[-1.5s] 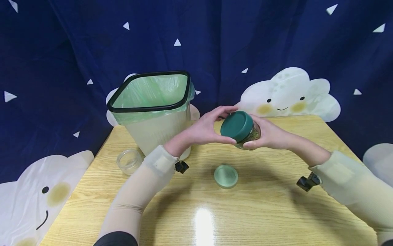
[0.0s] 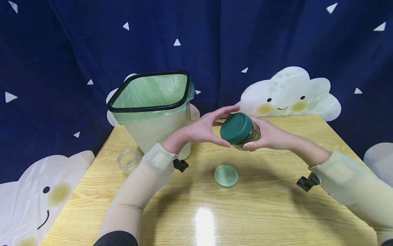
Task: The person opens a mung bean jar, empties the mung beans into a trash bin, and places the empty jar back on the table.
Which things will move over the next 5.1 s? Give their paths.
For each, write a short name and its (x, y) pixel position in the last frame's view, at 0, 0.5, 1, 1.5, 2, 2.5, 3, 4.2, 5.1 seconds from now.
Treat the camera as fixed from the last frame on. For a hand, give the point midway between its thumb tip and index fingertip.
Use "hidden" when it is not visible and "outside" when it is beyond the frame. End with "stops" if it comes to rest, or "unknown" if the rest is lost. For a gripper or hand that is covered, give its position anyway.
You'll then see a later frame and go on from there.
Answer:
dark teal jar lid: (236, 128) (236, 128) (236, 127) (229, 121) (216, 127) (211, 143) (202, 173) (195, 183) (194, 182)
left hand: (236, 126) (237, 127) (236, 125) (231, 118) (219, 124) (215, 142) (205, 172) (199, 184) (187, 157)

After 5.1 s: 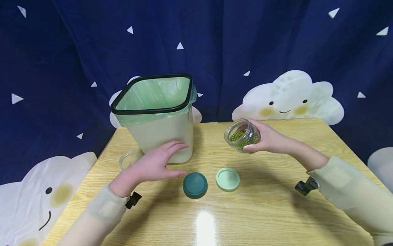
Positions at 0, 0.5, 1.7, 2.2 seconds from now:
clear jar of mung beans: (243, 136) (240, 127) (232, 109) (221, 95)
left hand: (189, 159) (180, 133) (136, 95) (135, 96)
right hand: (241, 137) (240, 129) (232, 111) (222, 97)

